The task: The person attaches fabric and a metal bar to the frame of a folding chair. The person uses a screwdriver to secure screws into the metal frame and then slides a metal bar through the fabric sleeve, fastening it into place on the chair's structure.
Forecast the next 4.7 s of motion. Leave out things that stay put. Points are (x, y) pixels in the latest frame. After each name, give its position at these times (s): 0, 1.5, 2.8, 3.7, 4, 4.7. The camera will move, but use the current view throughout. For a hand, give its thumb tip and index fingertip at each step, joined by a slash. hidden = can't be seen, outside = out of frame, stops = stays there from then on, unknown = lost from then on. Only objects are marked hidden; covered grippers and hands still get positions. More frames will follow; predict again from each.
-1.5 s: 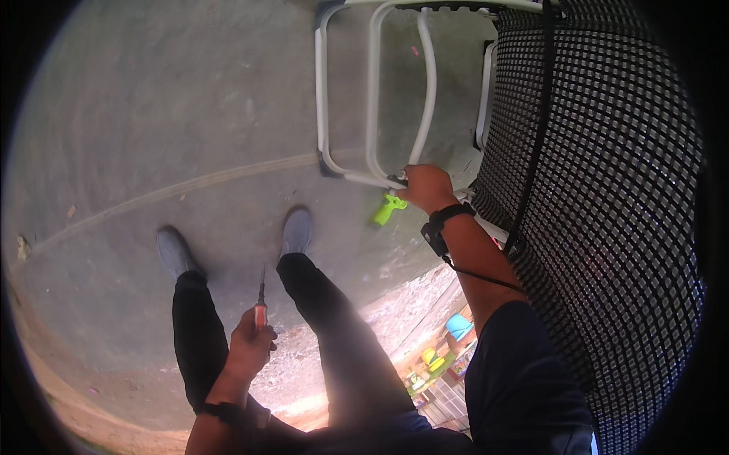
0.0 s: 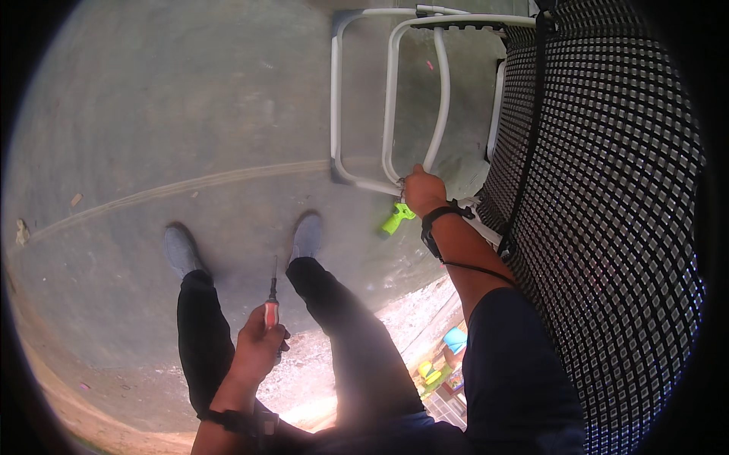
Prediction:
red and white handled screwdriver: (272, 304) hidden (518, 424) (443, 369) (435, 363) (441, 356)
small metal wrench: (403, 184) outside (506, 417) (432, 371) (424, 366) (426, 360)

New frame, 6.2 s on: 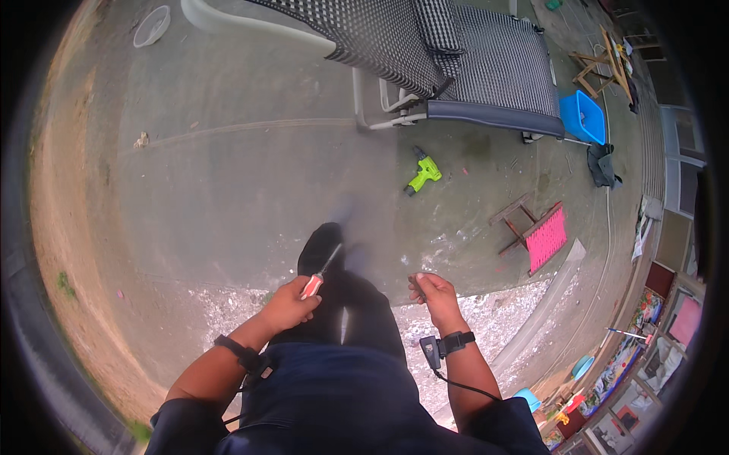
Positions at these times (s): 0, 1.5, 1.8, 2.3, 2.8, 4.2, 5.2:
red and white handled screwdriver: (317, 279) (160, 263) (159, 263) (165, 268) (172, 269) (418, 313) (605, 153)
small metal wrench: (417, 289) (174, 253) (172, 253) (181, 258) (190, 258) (493, 344) (625, 206)
left hand: (319, 297)/(317, 288) (157, 270)/(162, 267) (156, 270)/(161, 267) (163, 276)/(167, 273) (171, 277)/(175, 275) (417, 330)/(408, 315) (612, 160)/(602, 154)
right hand: (419, 276)/(410, 278) (171, 250)/(177, 255) (169, 251)/(174, 256) (178, 255)/(184, 260) (188, 255)/(193, 260) (494, 344)/(487, 344) (626, 207)/(622, 205)

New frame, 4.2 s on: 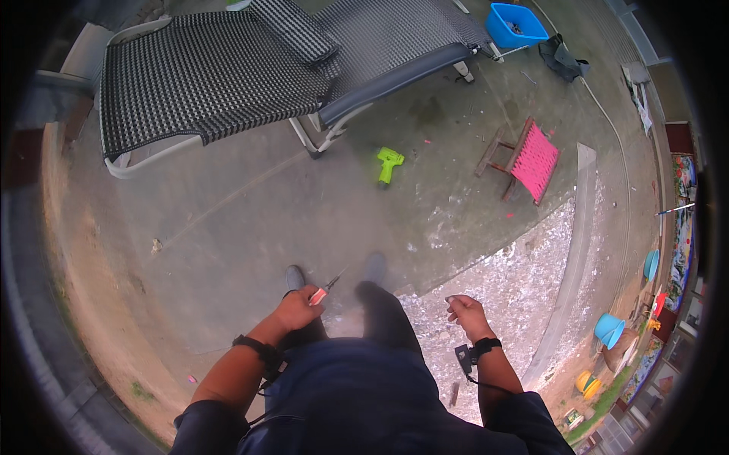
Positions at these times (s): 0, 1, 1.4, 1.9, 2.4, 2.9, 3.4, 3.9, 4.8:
red and white handled screwdriver: (321, 293) (489, 35) (509, 0) outside (500, 4) (481, 29) (484, 34) (503, 52) (504, 61)
small metal wrench: (451, 300) (561, 73) (564, 23) (559, 7) outside (479, 10) (483, 15) (504, 44) (503, 56)
folding lounge chair with checkered fabric: (336, 63) (336, 63) (336, 63) (336, 63) (336, 63) (336, 63) (336, 63) (336, 63) (464, 26)
left hand: (321, 308)/(317, 297) (497, 36)/(486, 39) (519, 1)/(512, 5) outside/(519, 2) (508, 4)/(503, 8) (488, 27)/(485, 32) (490, 31)/(484, 31) (507, 49)/(502, 49) (508, 59)/(506, 61)
right hand: (449, 300)/(445, 301) (561, 73)/(558, 74) (567, 24)/(566, 26) (562, 7)/(561, 10) outside (480, 10)/(478, 11) (484, 15)/(482, 15) (504, 36)/(503, 37) (495, 36)/(489, 38)

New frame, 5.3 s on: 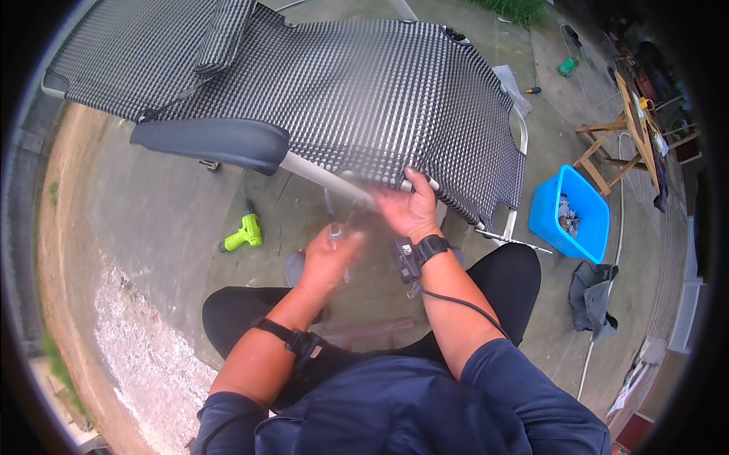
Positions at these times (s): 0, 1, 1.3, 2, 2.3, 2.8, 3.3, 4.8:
red and white handled screwdriver: (336, 231) (342, 227) (333, 230) (351, 234) (368, 210) (382, 187) (380, 174) (375, 151)
small metal wrench: (351, 220) (355, 213) (346, 216) (364, 220) (377, 196) (386, 168) (384, 153) (380, 126)
folding lounge chair with checkered fabric: (313, 89) (334, 98) (328, 99) (333, 105) (340, 100) (349, 96) (351, 84) (361, 86)
left hand: (360, 235)/(353, 236) (365, 229)/(359, 231) (356, 232)/(350, 232) (373, 233)/(365, 235) (391, 205)/(387, 207) (403, 176)/(407, 178) (401, 161)/(405, 164) (401, 138)/(399, 142)
right hand: (406, 170)/(391, 164) (398, 179)/(393, 179) (393, 182)/(388, 185) (414, 205)/(413, 175) (420, 198)/(417, 173) (425, 195)/(425, 175) (423, 185)/(426, 165) (427, 162)/(428, 146)

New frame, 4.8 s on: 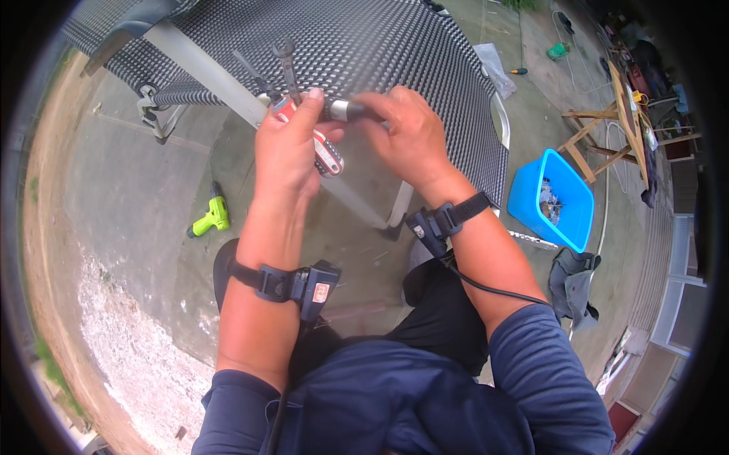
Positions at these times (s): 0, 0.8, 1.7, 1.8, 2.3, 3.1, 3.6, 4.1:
red and white handled screwdriver: (286, 111) (305, 106) (301, 101) (300, 100) (294, 129) (296, 191) (292, 226) (317, 280)
small metal wrench: (292, 80) (306, 76) (298, 71) (295, 69) (291, 98) (298, 161) (310, 207) hidden
folding lounge chair with checkered fabric: (268, 34) (348, 20) (334, 15) (329, 18) (307, 38) (265, 81) (258, 87) (274, 75)
left hand: (318, 91)/(320, 99) (340, 79)/(342, 89) (335, 73)/(335, 81) (332, 74)/(332, 82) (325, 105)/(324, 113) (317, 182)/(315, 187) (312, 233)/(308, 232) (319, 286)/(314, 275)
right hand: (364, 124)/(363, 103) (384, 116)/(384, 90) (400, 117)/(397, 88) (396, 118)/(393, 90) (383, 143)/(380, 123) (356, 201)/(349, 185) (356, 203)/(352, 184) (371, 176)/(360, 164)

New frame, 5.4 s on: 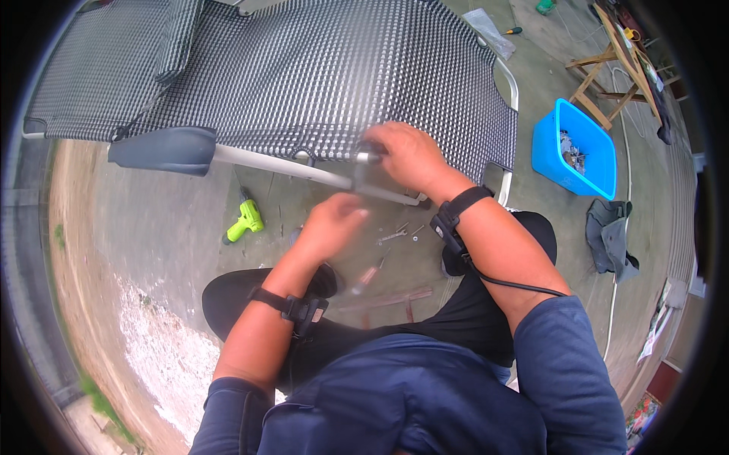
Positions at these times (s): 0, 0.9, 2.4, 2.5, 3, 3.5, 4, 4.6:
left hand: (362, 215)/(357, 203) (355, 144)/(362, 153) stops
right hand: (385, 153)/(370, 139) (386, 144)/(385, 135) (382, 144)/(369, 130) (382, 144)/(370, 129) (376, 142)/(373, 129) stops

